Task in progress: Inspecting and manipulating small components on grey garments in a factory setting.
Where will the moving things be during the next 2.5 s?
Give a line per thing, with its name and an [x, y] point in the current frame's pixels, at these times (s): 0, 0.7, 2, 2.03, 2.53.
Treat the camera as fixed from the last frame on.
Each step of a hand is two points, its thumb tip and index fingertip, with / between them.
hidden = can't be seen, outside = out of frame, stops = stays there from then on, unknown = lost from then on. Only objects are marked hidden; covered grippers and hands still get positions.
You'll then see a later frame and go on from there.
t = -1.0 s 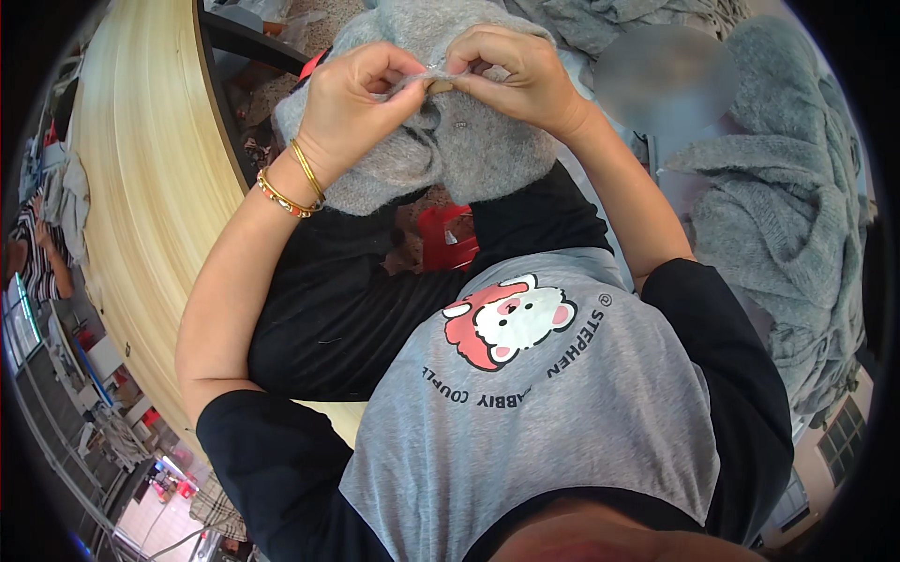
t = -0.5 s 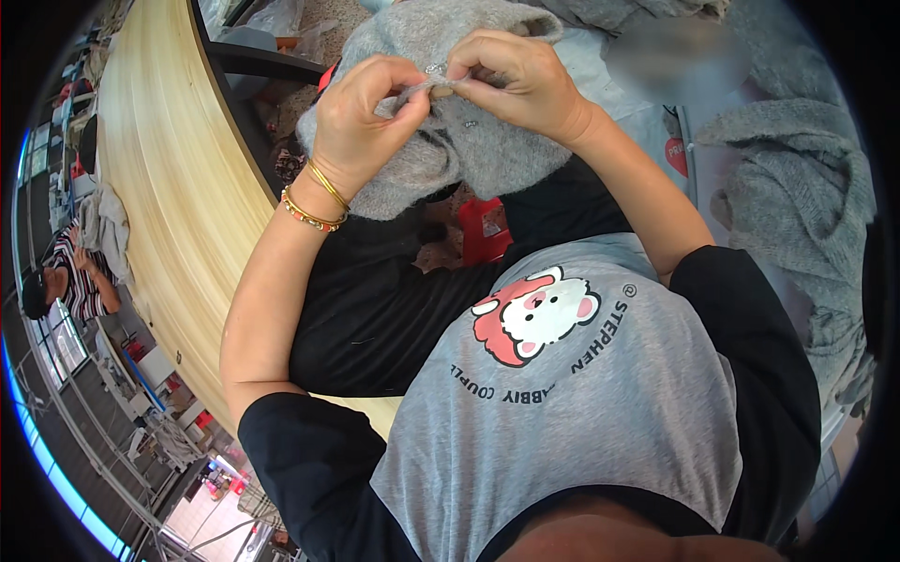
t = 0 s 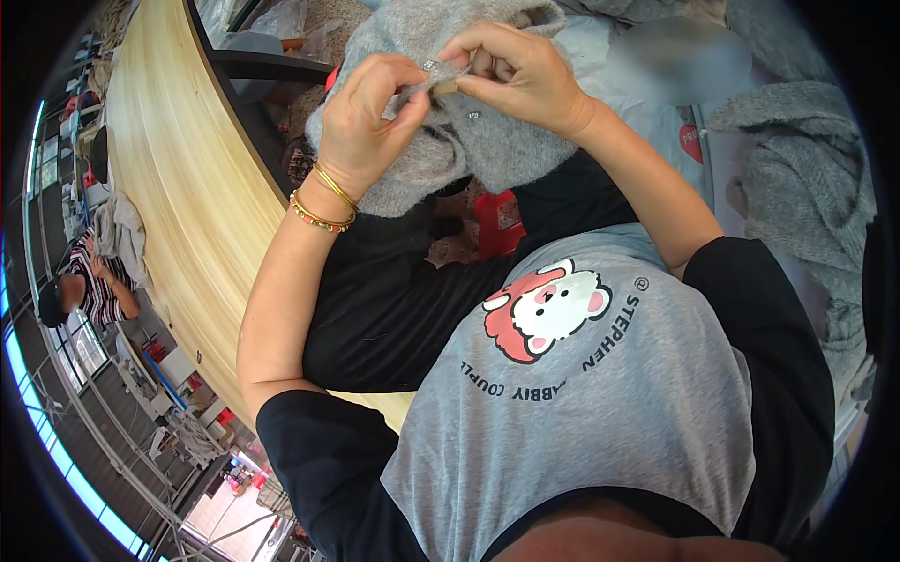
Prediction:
left hand: [420, 92]/[416, 76] [442, 91]/[449, 66] [458, 85]/[447, 66] [459, 86]/[447, 67] [465, 96]/[450, 77]
right hand: [464, 82]/[456, 63] [470, 81]/[460, 72] [483, 59]/[485, 39] [483, 56]/[482, 39] [470, 56]/[475, 38]

